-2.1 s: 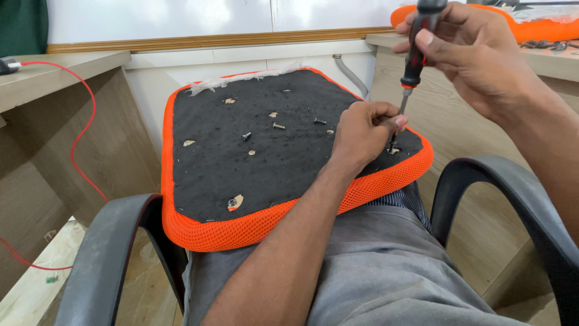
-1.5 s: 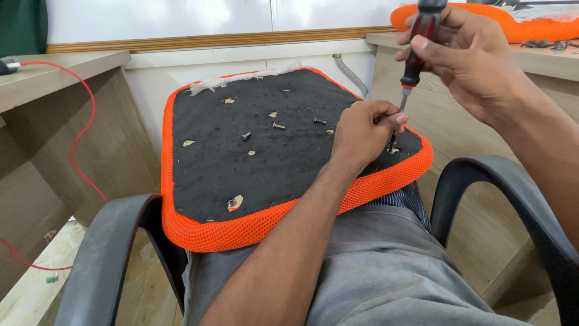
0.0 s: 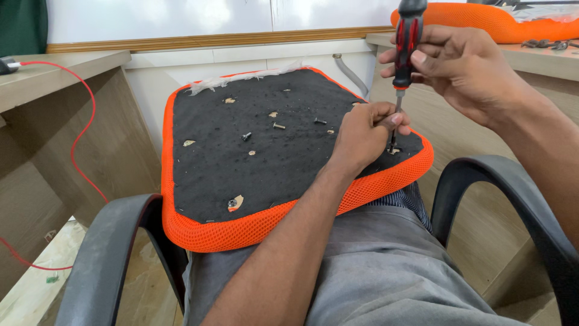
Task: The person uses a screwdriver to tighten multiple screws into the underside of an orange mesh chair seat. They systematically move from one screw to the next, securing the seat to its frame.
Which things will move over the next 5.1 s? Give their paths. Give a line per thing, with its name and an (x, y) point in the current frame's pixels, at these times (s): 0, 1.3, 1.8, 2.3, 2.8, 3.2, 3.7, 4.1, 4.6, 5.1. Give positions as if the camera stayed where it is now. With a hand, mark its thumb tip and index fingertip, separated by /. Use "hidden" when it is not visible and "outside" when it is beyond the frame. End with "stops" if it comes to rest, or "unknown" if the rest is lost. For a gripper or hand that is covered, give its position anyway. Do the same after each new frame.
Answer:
left hand: (402, 114)/(405, 117) (405, 116)/(405, 118) (400, 117)/(405, 119) (406, 122)/(399, 122) (404, 121)/(399, 122) (405, 121)/(403, 120) (401, 119)/(404, 122) (403, 122)/(403, 129) stops
right hand: (414, 58)/(398, 44) (411, 61)/(408, 45) (418, 58)/(398, 41) (420, 58)/(406, 45) (404, 65)/(406, 46) (410, 65)/(407, 46) (410, 65)/(402, 51) (416, 68)/(398, 48) (414, 66)/(404, 49) (403, 73)/(402, 53)

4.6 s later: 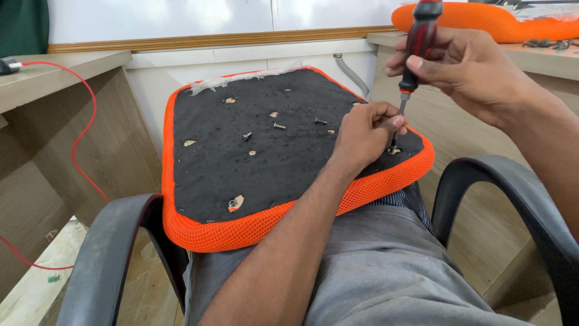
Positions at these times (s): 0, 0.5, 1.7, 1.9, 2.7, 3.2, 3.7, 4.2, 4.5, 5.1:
right hand: (414, 66)/(404, 49) (403, 73)/(402, 53) (413, 68)/(405, 58) (417, 66)/(401, 55) (410, 77)/(408, 54) (415, 74)/(408, 53) (418, 69)/(407, 52) (418, 67)/(403, 57) (414, 72)/(409, 55) (413, 70)/(399, 64)

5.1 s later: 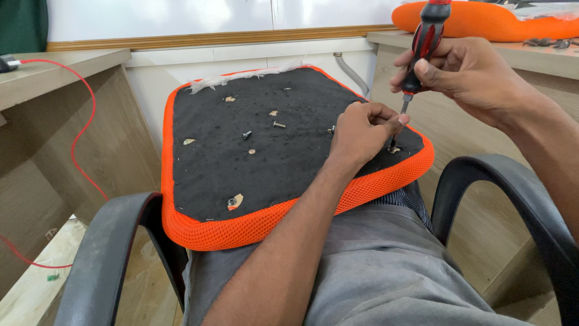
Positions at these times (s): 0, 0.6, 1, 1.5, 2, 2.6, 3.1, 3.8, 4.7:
red and black screwdriver: (413, 77) (409, 78) (414, 79) (415, 79) (417, 79) (415, 78) (415, 78) (418, 76) (426, 73)
left hand: (405, 120)/(398, 124) (406, 123)/(397, 126) (405, 123)/(397, 125) (404, 124)/(397, 124) (404, 126)/(397, 126) (405, 132)/(396, 127) stops
right hand: (415, 68)/(401, 62) (422, 75)/(406, 59) (416, 76)/(405, 57) (413, 73)/(409, 56) (415, 79)/(410, 58) (418, 58)/(420, 25) (425, 45)/outside (446, 11)/(447, 1) (438, 12)/(437, 11)

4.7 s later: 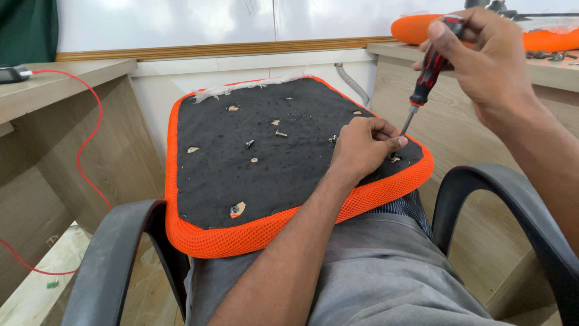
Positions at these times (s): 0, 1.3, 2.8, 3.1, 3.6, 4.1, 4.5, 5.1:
red and black screwdriver: (424, 85) (411, 89) (423, 89) (423, 91) (420, 93) stops
right hand: (435, 29)/(434, 27) (418, 102)/(400, 85) (415, 106)/(406, 91) (421, 107)/(409, 95) (423, 117)/(403, 102) (424, 110)/(399, 105) (411, 111)/(406, 102) (421, 103)/(406, 87)

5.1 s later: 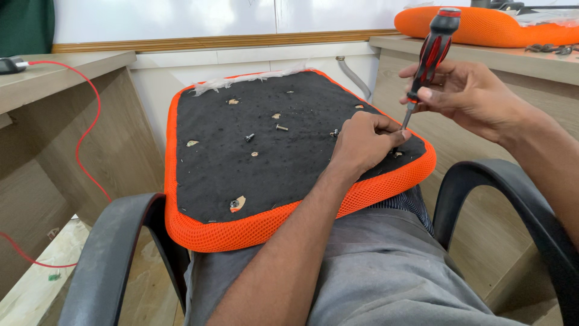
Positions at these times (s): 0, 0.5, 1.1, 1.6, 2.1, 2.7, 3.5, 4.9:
red and black screwdriver: (419, 84) (419, 84) (416, 85) (421, 84) (420, 84) (422, 84) (413, 83) (399, 83)
right hand: (424, 95)/(408, 79) (426, 96)/(410, 78) (425, 97)/(405, 82) (426, 95)/(411, 81) (418, 98)/(412, 81) (415, 90)/(415, 82) (405, 97)/(401, 87) (399, 88)/(390, 84)

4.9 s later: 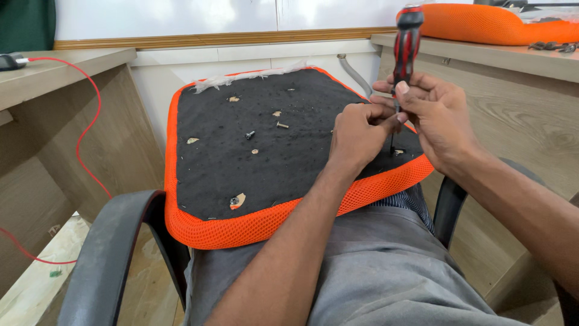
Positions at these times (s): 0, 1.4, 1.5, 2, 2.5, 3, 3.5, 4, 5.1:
red and black screwdriver: (401, 81) (317, 124) (317, 124) (331, 127) (351, 110) (381, 82) (379, 103) (389, 104) (394, 125)
orange mesh chair seat with black underside: (283, 149) (283, 149) (283, 149) (283, 149) (283, 149) (283, 149) (288, 151) (292, 149) (275, 139)
left hand: (404, 119)/(396, 123) (321, 133)/(316, 142) (323, 132)/(320, 142) (325, 132)/(325, 131) (347, 142)/(331, 131) (348, 131)/(349, 131) (325, 147)/(331, 137) (331, 151)/(318, 160) (248, 134)/(239, 144)
right hand: (401, 87)/(392, 83) (338, 135)/(340, 130) (339, 129)/(337, 126) (337, 135)/(340, 128) (358, 115)/(353, 123) (374, 96)/(386, 103) (374, 113)/(386, 115) (379, 110)/(391, 111) (372, 129)/(393, 144)

